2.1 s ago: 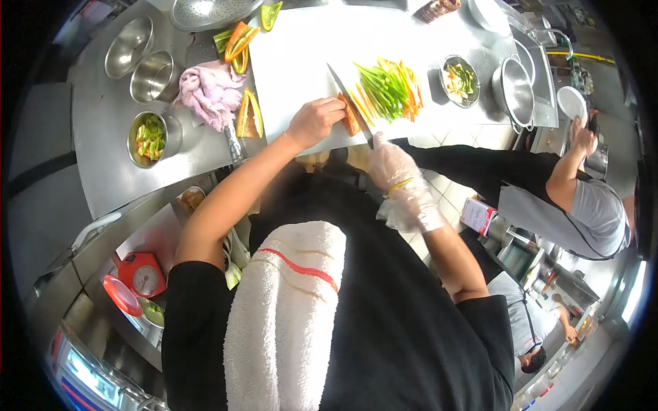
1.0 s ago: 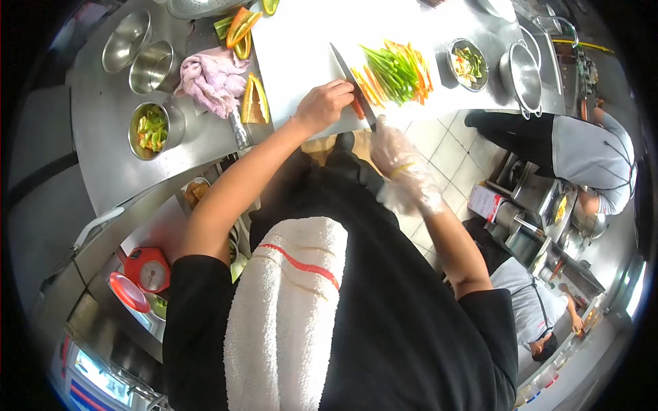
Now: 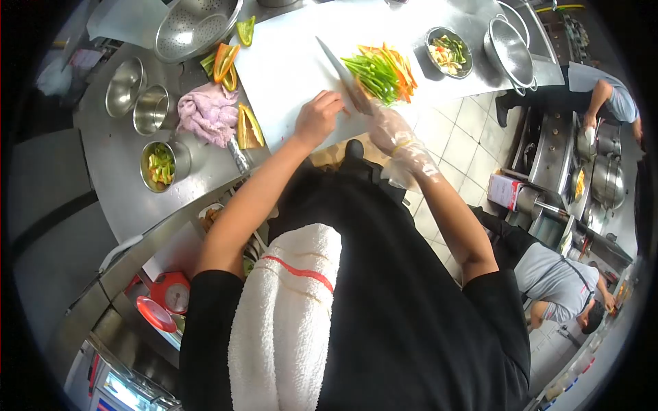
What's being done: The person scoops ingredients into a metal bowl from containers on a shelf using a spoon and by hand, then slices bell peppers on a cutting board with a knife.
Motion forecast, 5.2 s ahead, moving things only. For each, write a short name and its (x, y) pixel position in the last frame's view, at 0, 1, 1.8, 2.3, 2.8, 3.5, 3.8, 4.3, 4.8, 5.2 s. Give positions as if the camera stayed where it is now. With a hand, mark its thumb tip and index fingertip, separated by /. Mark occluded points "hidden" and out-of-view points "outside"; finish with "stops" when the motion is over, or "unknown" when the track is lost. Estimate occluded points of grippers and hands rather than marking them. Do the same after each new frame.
kitchen knife: (345, 77) (345, 95) (340, 83) (339, 87) (331, 79) (342, 82) (345, 92) (340, 92) (360, 89) (352, 95)
green bell pepper piece: (246, 31) (250, 20) (349, 102) (349, 104) (349, 106) (343, 108) stops
left hand: (336, 105)/(343, 101) (283, 22)/(276, 19) (331, 112)/(343, 105) (334, 112)/(344, 107) (332, 111)/(342, 106) (326, 115)/(336, 109) (329, 109)/(337, 102) (328, 108)/(336, 100) stops
right hand: (370, 115)/(369, 104) (383, 128)/(382, 120) (387, 122)/(383, 114) (382, 125)/(381, 114) (374, 116)/(373, 108) (383, 122)/(383, 111) (383, 134)/(379, 117) (381, 130)/(379, 117) (393, 130)/(395, 115) (382, 141)/(384, 125)

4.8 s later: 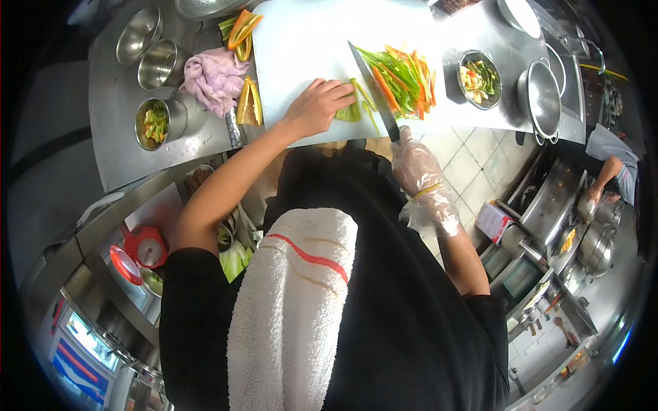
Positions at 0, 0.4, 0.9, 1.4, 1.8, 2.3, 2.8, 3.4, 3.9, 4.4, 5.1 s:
kitchen knife: (375, 92) (365, 97) (360, 99) (355, 90) (344, 82) (349, 94) (343, 83) (346, 92) (350, 82) (349, 79) (392, 69)
left hand: (334, 103)/(354, 94) (335, 106)/(353, 96) (334, 105)/(352, 96) (331, 103)/(344, 100) (329, 105)/(343, 102) (330, 105)/(338, 103) (330, 105)/(339, 104) (327, 102)/(336, 99) (334, 104)/(340, 101) (335, 104)/(343, 102) (382, 105)/(398, 86)
right hand: (397, 144)/(404, 129) (383, 152)/(389, 136) (379, 152)/(383, 141) (384, 143)/(385, 133) (372, 139)/(375, 127) (370, 138)/(374, 131) (361, 135)/(363, 129) (353, 150)/(357, 142) (349, 140)/(358, 132) (352, 133)/(355, 130) (404, 123)/(406, 115)

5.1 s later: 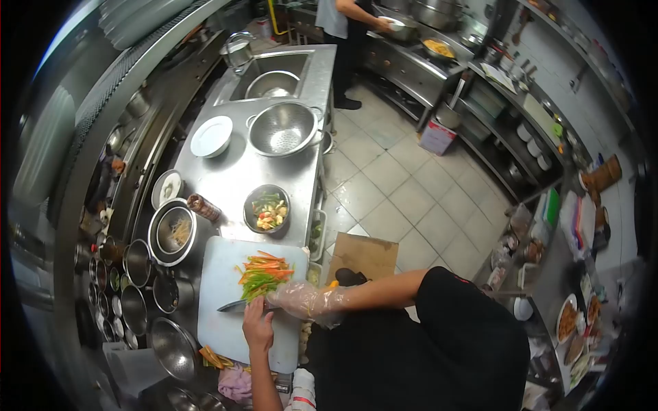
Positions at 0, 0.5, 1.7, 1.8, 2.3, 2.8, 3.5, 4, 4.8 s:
kitchen knife: (243, 305) (260, 295) (265, 319) (264, 313) (265, 319) (260, 313) (257, 318) (261, 316) (261, 322)
orange bell pepper piece: (211, 357) (211, 357) (203, 355) (221, 348) (273, 325) (274, 323) (274, 326) stops
left hand: (270, 310)/(260, 294) (257, 308)/(243, 295) (209, 361)/(208, 357) (223, 361)/(222, 355) (274, 336)/(272, 327) stops
right hand: (282, 301)/(278, 297) (301, 284)/(283, 277) (300, 318)/(301, 313) (300, 312)/(298, 307) (299, 311)/(291, 305) (298, 307)/(297, 301) (295, 314)/(288, 306) (295, 313)/(284, 305) (292, 322)/(288, 315)

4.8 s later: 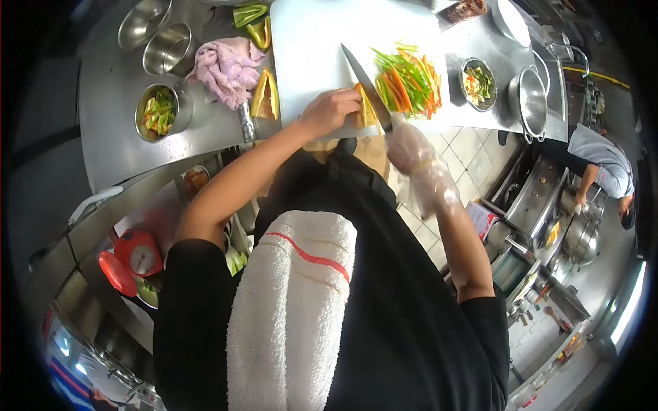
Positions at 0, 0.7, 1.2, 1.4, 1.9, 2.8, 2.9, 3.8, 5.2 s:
kitchen knife: (368, 87) (358, 74) (367, 98) (356, 76) (358, 81) (356, 91) (352, 87) (400, 72) (375, 98)
orange bell pepper piece: (366, 107) (364, 107) (361, 108) (360, 115) (360, 109) (358, 109) (359, 113) (417, 98) hidden
left hand: (350, 107)/(359, 107) (349, 109)/(356, 110) (346, 105)/(354, 105) (348, 101)/(355, 101) (347, 105)/(354, 106) (345, 108)/(352, 107) (344, 108)/(352, 106) (406, 122)/(419, 104) (248, 93)/(265, 85)
right hand: (385, 131)/(390, 124) (378, 128)/(380, 117) (382, 144)/(388, 132) (377, 126)/(380, 122) (377, 130)/(379, 123) (372, 138)/(373, 128) (370, 138)/(372, 129) (426, 132)/(427, 123) (393, 145)/(392, 145)

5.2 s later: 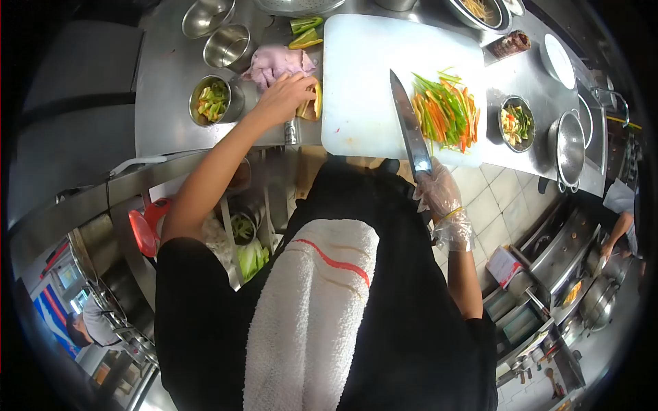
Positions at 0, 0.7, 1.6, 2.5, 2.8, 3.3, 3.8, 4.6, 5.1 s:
kitchen knife: (410, 123) (404, 105) (397, 116) (391, 105) (392, 108) (390, 103) (386, 100) (382, 100) (381, 101)
yellow-orange bell pepper wedge: (311, 102) (380, 123) (399, 133) (397, 132) (396, 132) (392, 129) (389, 128) (385, 128) (382, 128)
left hand: (295, 100)/(311, 95) (360, 116)/(375, 115) (382, 122)/(393, 125) (375, 119)/(392, 123) (373, 119)/(389, 122) (371, 122)/(386, 126) (372, 119)/(383, 120) (368, 118)/(378, 118) (365, 124)/(372, 124)
right hand: (420, 171)/(421, 172) (426, 154)/(428, 147) (426, 172)/(426, 161) (417, 154)/(418, 148) (414, 166)/(419, 152) (412, 148)/(415, 140) (406, 158)/(409, 151) (399, 150)/(403, 142) (398, 151)/(401, 143)

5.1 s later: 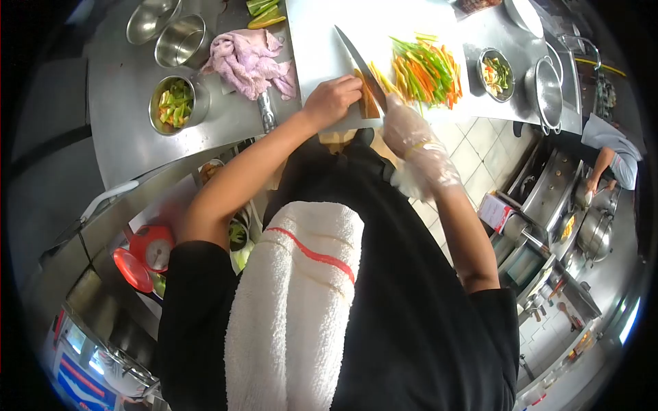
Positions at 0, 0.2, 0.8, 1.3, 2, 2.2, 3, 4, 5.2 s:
kitchen knife: (363, 69) (363, 77) (363, 71) (364, 84) (362, 79) (355, 64) (395, 54) (376, 66) (366, 62)
yellow-orange bell pepper wedge: (367, 97) (365, 97) (365, 96) (362, 97) (363, 99) (355, 85) hidden hidden hidden
yellow-green bell pepper piece: (266, 18) (266, 18) (266, 18) (266, 18) (266, 18) (266, 18) (266, 18) (379, 91) (382, 93)
left hand: (349, 95)/(357, 94) (349, 93)/(356, 92) (349, 93)/(360, 89) (348, 94)/(357, 93) (350, 93)/(358, 90) (351, 92)/(357, 91) (424, 93)/(434, 71) (356, 98)/(374, 94) (363, 92)/(379, 90)
right hand: (390, 117)/(391, 109) (387, 131)/(391, 117) (386, 122)/(388, 114) (385, 136)/(389, 125) (381, 128)/(378, 118) (375, 113)/(375, 103) (434, 121)/(431, 111) (416, 112)/(415, 106) (403, 116)/(401, 103)

